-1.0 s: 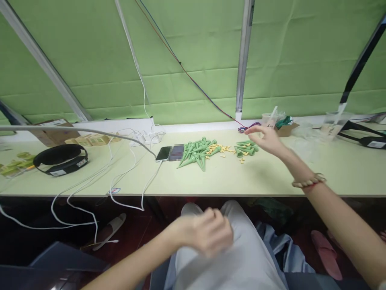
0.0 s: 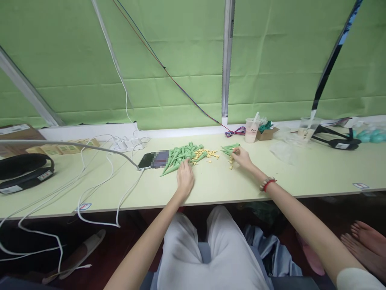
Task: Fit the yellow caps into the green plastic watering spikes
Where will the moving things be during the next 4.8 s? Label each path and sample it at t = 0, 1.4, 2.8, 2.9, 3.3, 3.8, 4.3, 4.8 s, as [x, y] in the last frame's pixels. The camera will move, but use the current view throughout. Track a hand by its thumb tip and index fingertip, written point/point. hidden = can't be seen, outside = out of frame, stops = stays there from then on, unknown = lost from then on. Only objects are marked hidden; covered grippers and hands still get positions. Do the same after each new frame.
green plastic watering spike: hidden [187, 162] [187, 163] [188, 162] [206, 152] [202, 143] [200, 143] [196, 146]
left hand: [189, 165]/[191, 160] [188, 161]/[186, 157] [192, 166]/[187, 163] [193, 167]/[189, 165] [209, 160]/[208, 161] [204, 152]/[201, 154] [203, 153]/[200, 157] [200, 151]/[198, 156]
right hand: [233, 154]/[232, 152] [230, 175]/[229, 173] [208, 166]/[207, 159] [207, 167]/[205, 157] [227, 141]/[225, 141] [233, 155]/[230, 159] [230, 155]/[228, 159] [212, 158]/[210, 157]

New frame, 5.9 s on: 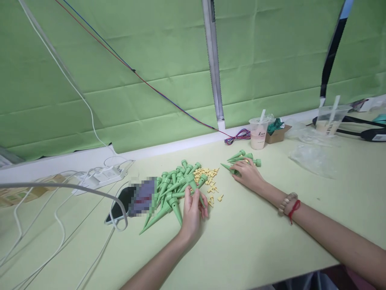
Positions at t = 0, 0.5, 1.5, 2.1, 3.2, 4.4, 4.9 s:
green plastic watering spike: [195, 190] [194, 189] [194, 185] [205, 195] [202, 191] [207, 197] [202, 193]
green spike with yellow cap: [230, 169] [243, 172] [235, 171] stops
left hand: [200, 188]/[199, 194] [199, 187]/[199, 194] [201, 186]/[198, 189] [208, 191]/[211, 193] [203, 187]/[208, 190] [210, 192]/[214, 197] [202, 188]/[210, 190]
right hand: [234, 174]/[230, 170] [245, 152]/[241, 152] [213, 191]/[206, 189] [214, 193]/[209, 178] [216, 180]/[212, 176] [200, 176]/[197, 172] [204, 167]/[203, 170]

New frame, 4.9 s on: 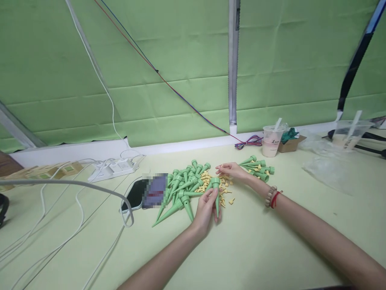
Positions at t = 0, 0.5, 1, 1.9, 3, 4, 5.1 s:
green plastic watering spike: [217, 193] [232, 210] [231, 208] [244, 235] [250, 243] [245, 230] [225, 200]
left hand: [218, 187]/[223, 190] [236, 205]/[241, 212] [232, 203]/[240, 208] [251, 237]/[252, 240] [254, 249]/[267, 248] [250, 237]/[255, 227] [229, 199]/[234, 200]
right hand: [217, 168]/[215, 171] [212, 175]/[209, 174] [207, 182]/[208, 181] [207, 212]/[200, 203] [221, 195]/[222, 196] [209, 206]/[208, 205] [233, 182]/[233, 176]

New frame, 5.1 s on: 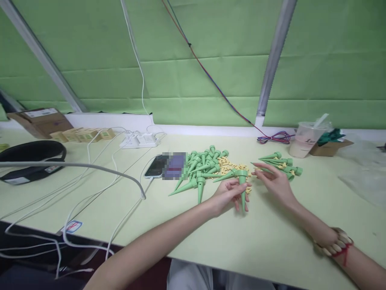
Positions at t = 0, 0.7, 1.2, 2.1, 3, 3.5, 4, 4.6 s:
green plastic watering spike: [242, 185] [230, 180] [226, 178] [221, 169] [228, 171] [227, 170] [222, 166] [226, 163]
small yellow cap: hidden [252, 177] [253, 173] [232, 169] [238, 162] [240, 162] [245, 159] [236, 165]
left hand: [249, 184]/[252, 187] [233, 178]/[237, 187] [226, 177]/[233, 180] [222, 169]/[227, 179] [237, 172]/[224, 167] [237, 171]/[224, 166] [229, 162]/[227, 166] [230, 164]/[232, 166]
right hand: [254, 170]/[253, 165] [248, 177]/[250, 175] [251, 169]/[255, 173] [235, 169]/[231, 169] [239, 162]/[237, 163] [239, 161]/[243, 164] [246, 154]/[240, 161] [237, 165]/[233, 165]

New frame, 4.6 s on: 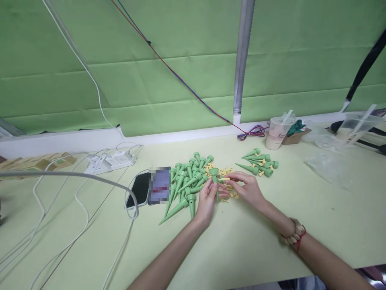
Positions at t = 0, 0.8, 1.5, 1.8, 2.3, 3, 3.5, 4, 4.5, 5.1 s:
green plastic watering spike: [215, 180] [217, 181] [217, 185] [221, 187] [218, 183] [219, 184] [220, 182] [219, 185] [218, 182] [220, 179]
left hand: [220, 182]/[221, 180] [224, 186]/[224, 183] [223, 187]/[224, 189] [226, 192]/[227, 195] [223, 187]/[223, 193] [227, 188]/[227, 191] [224, 188]/[224, 184] [224, 187]/[224, 194] [221, 184]/[219, 191] [223, 186]/[220, 176]
right hand: [226, 180]/[223, 180] [227, 181]/[223, 180] [226, 186]/[222, 185] [227, 183]/[230, 194] [225, 182]/[229, 190] [225, 183]/[228, 188] [227, 179]/[233, 192] [223, 188]/[224, 187] [223, 185]/[223, 182] [227, 179]/[224, 178]

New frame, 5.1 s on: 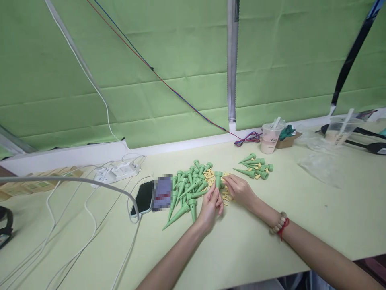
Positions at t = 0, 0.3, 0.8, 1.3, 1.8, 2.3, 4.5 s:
left hand: [220, 188]/[219, 180] [224, 192]/[223, 183] [223, 189]/[223, 198] [227, 193]/[224, 197] [227, 192]/[223, 196] [222, 189]/[224, 197] [228, 191]/[227, 194]
right hand: [224, 182]/[221, 181] [224, 177]/[228, 189] [223, 180]/[226, 186] [225, 180]/[226, 195] [226, 178]/[223, 178] [225, 187]/[221, 185] [226, 182]/[231, 195]

